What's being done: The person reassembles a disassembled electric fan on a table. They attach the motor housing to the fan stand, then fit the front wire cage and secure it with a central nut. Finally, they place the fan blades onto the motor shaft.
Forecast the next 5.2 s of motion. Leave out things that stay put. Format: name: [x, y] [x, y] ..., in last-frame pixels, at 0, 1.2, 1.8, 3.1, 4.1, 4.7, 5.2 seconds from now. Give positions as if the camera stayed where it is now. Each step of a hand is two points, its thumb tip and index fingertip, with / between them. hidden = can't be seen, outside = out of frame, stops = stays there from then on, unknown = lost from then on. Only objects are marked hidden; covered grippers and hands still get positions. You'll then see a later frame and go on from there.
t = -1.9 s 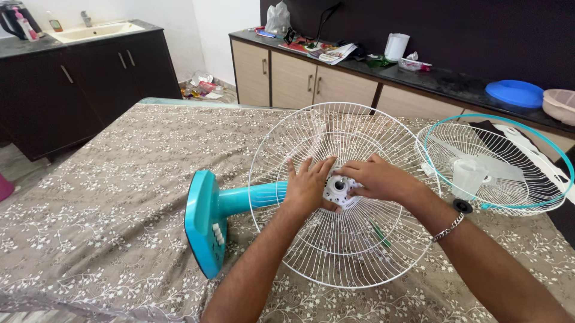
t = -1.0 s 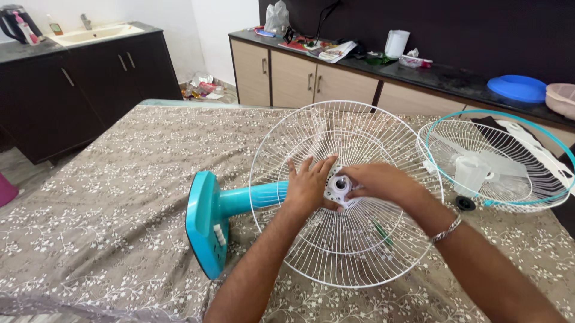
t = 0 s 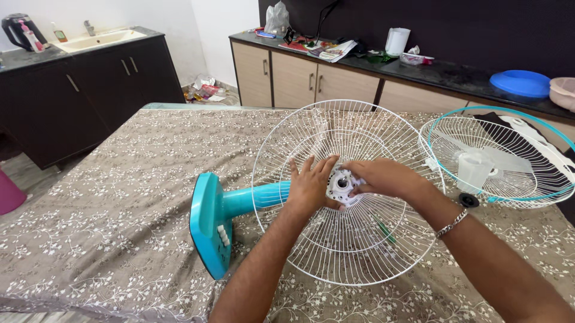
right hand: [352, 198]/[343, 169] [342, 196]/[356, 188] [350, 198]/[348, 175] [350, 199]/[346, 174] [331, 196]/[355, 190] [357, 201]/[345, 176] [353, 199]/[344, 175]

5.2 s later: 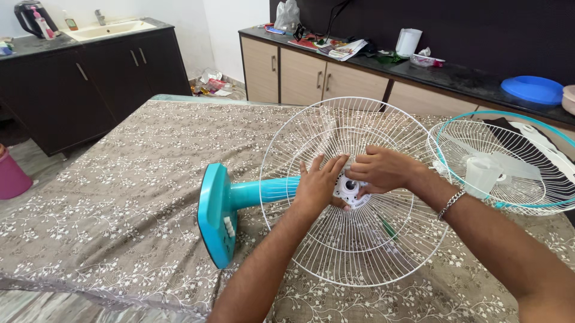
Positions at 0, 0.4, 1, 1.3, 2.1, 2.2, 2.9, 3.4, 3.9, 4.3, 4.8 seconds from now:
white wire rear fan cage: [355, 190] [355, 192] [355, 192] [354, 194] [354, 195] [354, 194] [353, 170] [350, 177] stops
teal fan stand with motor: [235, 200] [235, 200] [235, 200] [235, 200] [233, 197] [234, 196] [242, 170] stops
white plastic lock nut: [350, 186] [351, 187] [351, 191] [351, 191] [350, 194] [351, 193] [350, 172] [346, 177] stops
translucent three-blade fan propeller: [484, 168] [484, 168] [484, 168] [484, 168] [484, 168] [484, 168] [484, 168] [484, 168] [484, 168] [485, 158] [534, 115]
teal plastic rim ring: [513, 160] [513, 160] [513, 160] [513, 160] [513, 160] [513, 160] [513, 160] [513, 160] [513, 160] [513, 160] [512, 175]
left hand: [346, 214]/[345, 154] [346, 214]/[346, 156] [346, 220]/[346, 161] [345, 223]/[346, 169] [260, 183]/[265, 174] [262, 179]/[266, 170] [267, 156]/[270, 147] [267, 158]/[267, 152] [293, 159]/[286, 154] [301, 156]/[295, 151] [316, 166]/[310, 160]
right hand: [360, 197]/[352, 172] [353, 202]/[360, 181] [366, 191]/[380, 165] [419, 188]/[455, 169] [433, 216]/[418, 203] [434, 216]/[419, 204] [430, 201]/[420, 186] [445, 194]/[426, 198] [471, 173]/[496, 175] [471, 173]/[493, 184] [522, 156]/[530, 159]

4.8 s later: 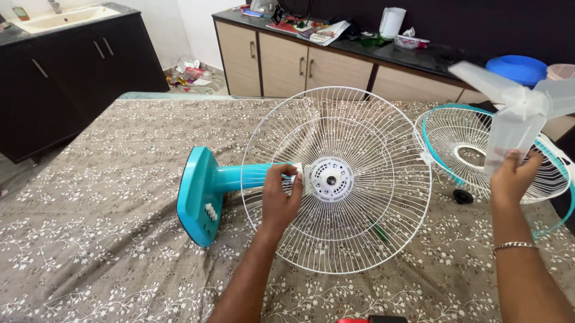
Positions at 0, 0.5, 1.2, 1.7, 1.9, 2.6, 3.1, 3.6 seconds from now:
teal fan stand with motor: [219, 181] [219, 181] [219, 181] [219, 181] [219, 181] [219, 181] [218, 186] [218, 194]
translucent three-blade fan propeller: [525, 108] [422, 140] [335, 194] [333, 188] [334, 188] [332, 187] [332, 185] [333, 180]
teal plastic rim ring: [500, 168] [507, 180] stops
left hand: [299, 176]/[292, 170] [289, 181]/[299, 165] [319, 202]/[313, 179] [325, 186]/[317, 178] [328, 188]/[320, 179] [311, 177]/[287, 159] [242, 176]/[244, 170] [242, 181]/[243, 175]
right hand: [510, 148]/[517, 150] [450, 181]/[456, 167] [389, 218]/[385, 205] [387, 214]/[388, 197] [390, 215]/[391, 197] [424, 188]/[440, 176] [421, 183]/[412, 181] [416, 167]/[404, 165]

